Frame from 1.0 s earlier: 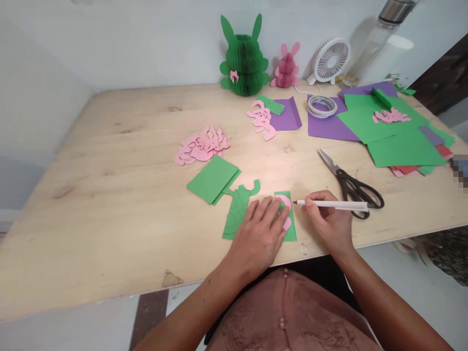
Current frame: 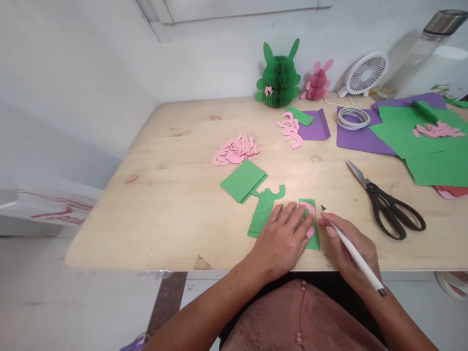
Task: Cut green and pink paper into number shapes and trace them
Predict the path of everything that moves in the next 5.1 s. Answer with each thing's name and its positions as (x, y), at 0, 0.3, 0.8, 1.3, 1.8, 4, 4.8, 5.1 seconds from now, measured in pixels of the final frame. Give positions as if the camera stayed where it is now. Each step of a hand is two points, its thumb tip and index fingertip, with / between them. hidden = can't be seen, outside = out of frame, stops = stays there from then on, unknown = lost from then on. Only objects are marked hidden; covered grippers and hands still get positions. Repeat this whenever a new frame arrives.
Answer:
white pen: (352, 251) (347, 251) (350, 253) (347, 251) (347, 249) (336, 246) stops
right hand: (327, 231)/(320, 217) (325, 231)/(315, 219) (329, 233)/(319, 220) (326, 233)/(319, 221) (326, 232)/(320, 218) (320, 231)/(311, 220) stops

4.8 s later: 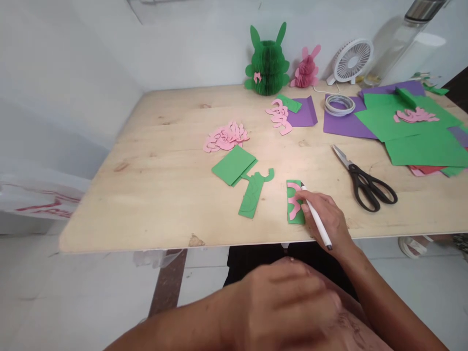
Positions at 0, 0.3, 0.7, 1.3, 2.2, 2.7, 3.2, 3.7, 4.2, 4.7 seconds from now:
white pen: (316, 216) (316, 217) (322, 217) (321, 217) (327, 217) (327, 216) (328, 216) (346, 213) (314, 195) (330, 209)
pink paper number 3 template: (295, 201) (295, 201) (295, 201) (295, 201) (295, 201) (296, 196) (289, 189) (300, 205) (294, 200) (294, 200)
left hand: (318, 336)/(334, 329) (282, 243)/(293, 238) (286, 240)/(295, 229) (285, 235)/(293, 223) (286, 217)/(297, 213) (296, 209)/(300, 199) (282, 199)/(289, 196) (297, 208)/(290, 205) (286, 217)/(294, 211) (291, 215)/(299, 201)
right hand: (304, 206)/(295, 197) (304, 206)/(295, 196) (307, 207)/(298, 197) (306, 207)/(300, 195) (312, 205)/(307, 193) (313, 204)/(308, 193) (314, 204)/(310, 193) (318, 198)/(321, 187) (303, 185)/(301, 177) (315, 197)/(313, 187)

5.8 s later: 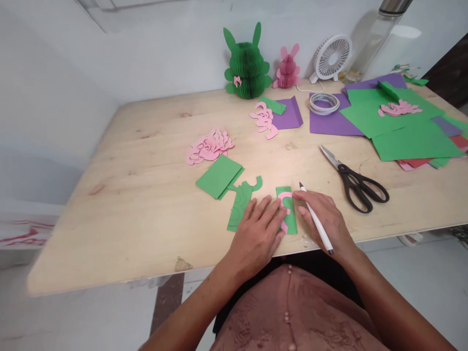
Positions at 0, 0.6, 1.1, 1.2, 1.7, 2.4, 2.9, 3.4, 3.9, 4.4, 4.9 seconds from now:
white pen: (317, 218) (315, 218) (316, 218) (318, 217) (319, 219) (305, 191) (296, 186) (296, 189) (321, 194) (323, 203) (330, 208)
pink paper number 3 template: (284, 211) (285, 210) (284, 210) (284, 210) (285, 210) (285, 212) (283, 211) (282, 211) (282, 217) (280, 229) (277, 220)
narrow folded green paper strip: (287, 211) (287, 211) (287, 211) (287, 211) (287, 211) (287, 211) (286, 210) (286, 211) (285, 215) (283, 227) (281, 219)
right hand: (300, 209)/(294, 197) (298, 209)/(291, 196) (300, 208)/(294, 195) (302, 207)/(295, 195) (303, 208)/(295, 196) (295, 189)/(286, 177) (287, 190)/(278, 179) (282, 192)/(277, 181) (290, 197)/(289, 179) (292, 204)/(290, 186) (298, 204)/(297, 191)

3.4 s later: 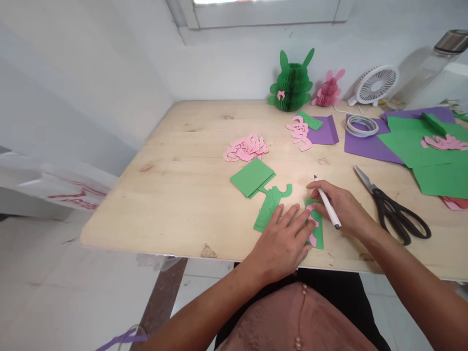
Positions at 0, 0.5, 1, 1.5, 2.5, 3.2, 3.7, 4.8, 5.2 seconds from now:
white pen: (328, 204) (361, 212) (364, 221) (369, 229) (365, 230) (373, 233) (370, 234) (365, 233) (350, 227)
pink paper number 3 template: (312, 222) (316, 227) (315, 237) (312, 228) (312, 232) (268, 223) hidden (242, 216) (241, 215)
narrow folded green paper strip: (314, 223) (318, 226) (317, 237) (314, 228) (315, 231) (322, 232) (320, 231) (317, 230) (310, 227)
left hand: (312, 246)/(316, 225) (309, 222)/(310, 205) (329, 227)/(319, 233) (322, 219)/(314, 225) (320, 223)/(315, 228) (273, 229)/(274, 231) (261, 226)/(258, 213) (242, 218)/(239, 213) (245, 212)/(241, 211)
right hand: (312, 204)/(308, 192) (326, 209)/(326, 192) (330, 216)/(328, 199) (335, 218)/(332, 205) (326, 219)/(330, 207) (332, 220)/(337, 208) (330, 221)/(336, 208) (326, 220)/(331, 208) (319, 217)/(321, 205)

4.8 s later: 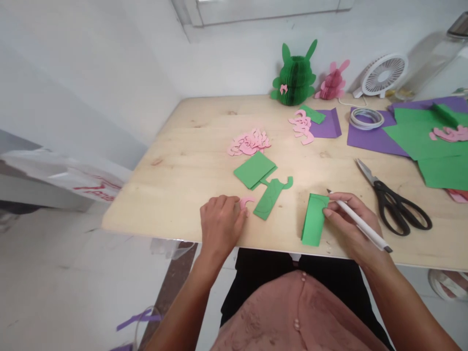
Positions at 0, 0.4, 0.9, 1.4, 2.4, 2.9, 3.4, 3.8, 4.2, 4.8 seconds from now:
white pen: (360, 221) (346, 216) (335, 210) (339, 213) (343, 237) (347, 240) (349, 239) (347, 240) stops
pink paper number 3 template: (243, 206) (242, 205) (245, 219) (248, 220) (247, 227) (295, 237) (316, 214) stops
narrow folded green paper strip: (314, 219) (308, 216) (311, 210) (318, 214) stops
left hand: (243, 208)/(241, 204) (246, 203)/(243, 202) (243, 205)/(244, 208) (246, 207)/(246, 204) (243, 212)/(241, 217) (295, 218)/(286, 216) (313, 199)/(316, 198) (304, 197)/(311, 196) (317, 233)/(323, 220) (317, 242)/(321, 221)
right hand: (323, 210)/(328, 198) (316, 207)/(318, 196) (321, 203)/(322, 193) (326, 204)/(327, 194) (333, 228)/(332, 216) (335, 227)/(334, 217) (336, 224)/(336, 215) (337, 225)/(335, 216) (335, 227)/(333, 217) (332, 229)/(332, 217)

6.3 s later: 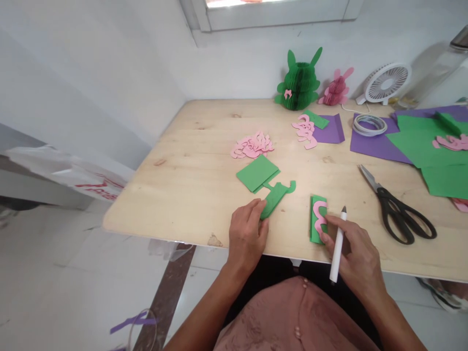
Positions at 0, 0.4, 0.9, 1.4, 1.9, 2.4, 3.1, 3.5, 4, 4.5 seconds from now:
white pen: (339, 246) (338, 246) (338, 247) (338, 246) (334, 249) (331, 247) (331, 249) (332, 248) (332, 254) (331, 246)
partly cut green paper scrap: (274, 199) (274, 197) (274, 197) (275, 198) (279, 200) (286, 202) stops
left hand: (262, 219)/(267, 203) (262, 219)/(266, 206) (262, 218)/(267, 205) (264, 219)/(269, 206) (269, 223)/(274, 209) (276, 228)/(282, 213) (278, 228)/(284, 213) (282, 233)/(289, 219) (315, 244)/(324, 237) (315, 246)/(322, 237)
right hand: (323, 234)/(326, 220) (324, 234)/(326, 220) (324, 234)/(326, 221) (324, 234)/(326, 221) (323, 237)/(324, 225) (322, 236)/(322, 226) (325, 235)/(320, 226) (327, 234)/(322, 226) (330, 241)/(324, 232) (330, 236)/(324, 227)

